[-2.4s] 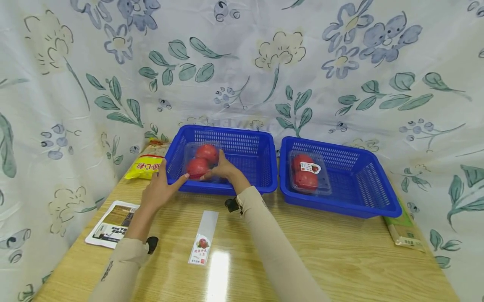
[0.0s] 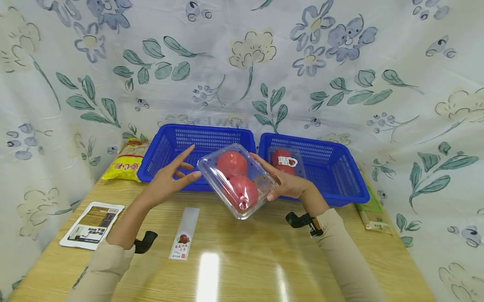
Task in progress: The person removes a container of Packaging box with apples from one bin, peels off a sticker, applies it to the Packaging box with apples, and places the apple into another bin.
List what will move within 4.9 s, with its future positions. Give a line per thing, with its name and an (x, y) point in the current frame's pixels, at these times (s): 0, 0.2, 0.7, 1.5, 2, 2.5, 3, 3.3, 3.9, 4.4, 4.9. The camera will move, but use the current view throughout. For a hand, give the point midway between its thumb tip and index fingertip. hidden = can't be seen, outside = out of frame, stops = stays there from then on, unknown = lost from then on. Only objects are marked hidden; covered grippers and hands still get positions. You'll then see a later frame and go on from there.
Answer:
clear plastic box with two apples: (237, 180) (244, 209) (254, 239) (255, 222) (253, 218) (250, 215) (248, 213) (248, 213) (248, 215) (251, 217) (257, 212)
left hand: (191, 160) (210, 186) (218, 222) (220, 214) (220, 214) (219, 212) (219, 212) (219, 213) (215, 212) (187, 216) (185, 222)
right hand: (253, 174) (255, 196) (261, 215) (260, 216) (257, 215) (256, 214) (256, 214) (255, 214) (256, 214) (264, 217) (268, 214)

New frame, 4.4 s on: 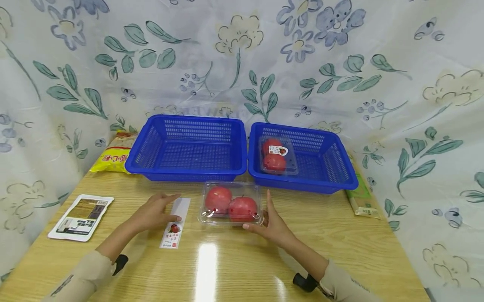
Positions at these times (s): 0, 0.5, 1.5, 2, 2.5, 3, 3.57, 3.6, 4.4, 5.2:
apple label sticker: (172, 234) (173, 230) (197, 213) (226, 202) (225, 198) (230, 192) (233, 197) (233, 197) (229, 200) (229, 199)
white sticker backing strip: (179, 215) (177, 216) (199, 194) (228, 186) (229, 181) (225, 188) (221, 192) (220, 192) (218, 192) (212, 194)
left hand: (177, 207) (175, 213) (196, 190) (212, 206) (221, 222) (213, 221) (219, 222) stops
right hand: (253, 206) (257, 204) (204, 230) (220, 210) (220, 207) (215, 213) (220, 211) (220, 211) (221, 213) (217, 214)

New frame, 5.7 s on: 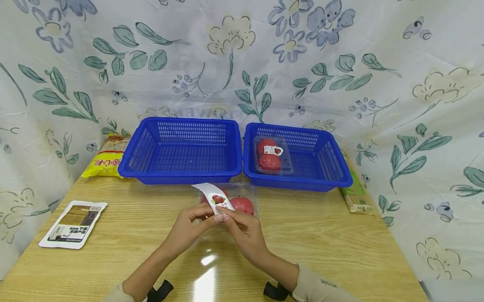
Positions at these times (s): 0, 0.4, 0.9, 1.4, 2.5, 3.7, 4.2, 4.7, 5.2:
apple label sticker: (221, 204) (218, 202) (215, 201) (216, 202) (237, 187) (226, 199) (223, 200) (223, 200) (225, 191)
white sticker backing strip: (211, 191) (208, 189) (203, 187) (207, 191) (175, 217) (178, 209) stops
left hand: (217, 217) (213, 217) (212, 214) (209, 213) (160, 227) (214, 193) (218, 194) (214, 188) (217, 181)
right hand: (216, 214) (212, 212) (214, 208) (212, 208) (234, 193) (224, 202) (221, 203) (220, 204) (224, 201)

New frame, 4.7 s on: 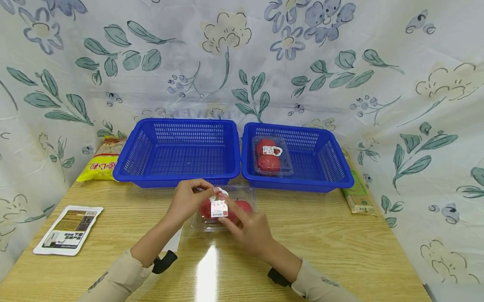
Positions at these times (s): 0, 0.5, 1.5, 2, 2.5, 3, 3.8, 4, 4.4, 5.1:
left hand: (211, 192) (213, 184) (219, 191) (218, 192) (219, 194) (220, 194) (217, 197) (217, 203) (218, 203) (213, 202)
right hand: (217, 208) (221, 204) (224, 211) (223, 212) (225, 212) (226, 214) (226, 208) (221, 203) (222, 203) (230, 202)

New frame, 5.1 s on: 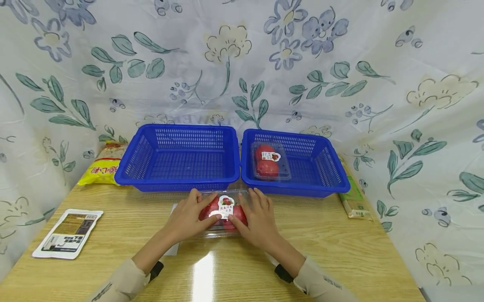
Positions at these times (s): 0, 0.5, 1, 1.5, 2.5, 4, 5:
clear plastic box with two apples: (225, 215) (225, 213) (225, 213) (224, 221) (221, 228) (297, 158) (311, 159)
apple label sticker: (225, 207) (227, 206) (226, 206) (222, 214) (221, 220) (299, 152) (311, 151)
left hand: (213, 205) (199, 209) (198, 216) (190, 212) (194, 210) (246, 171) (252, 171)
right hand: (230, 205) (242, 196) (240, 199) (243, 222) (229, 225) (304, 160) (314, 157)

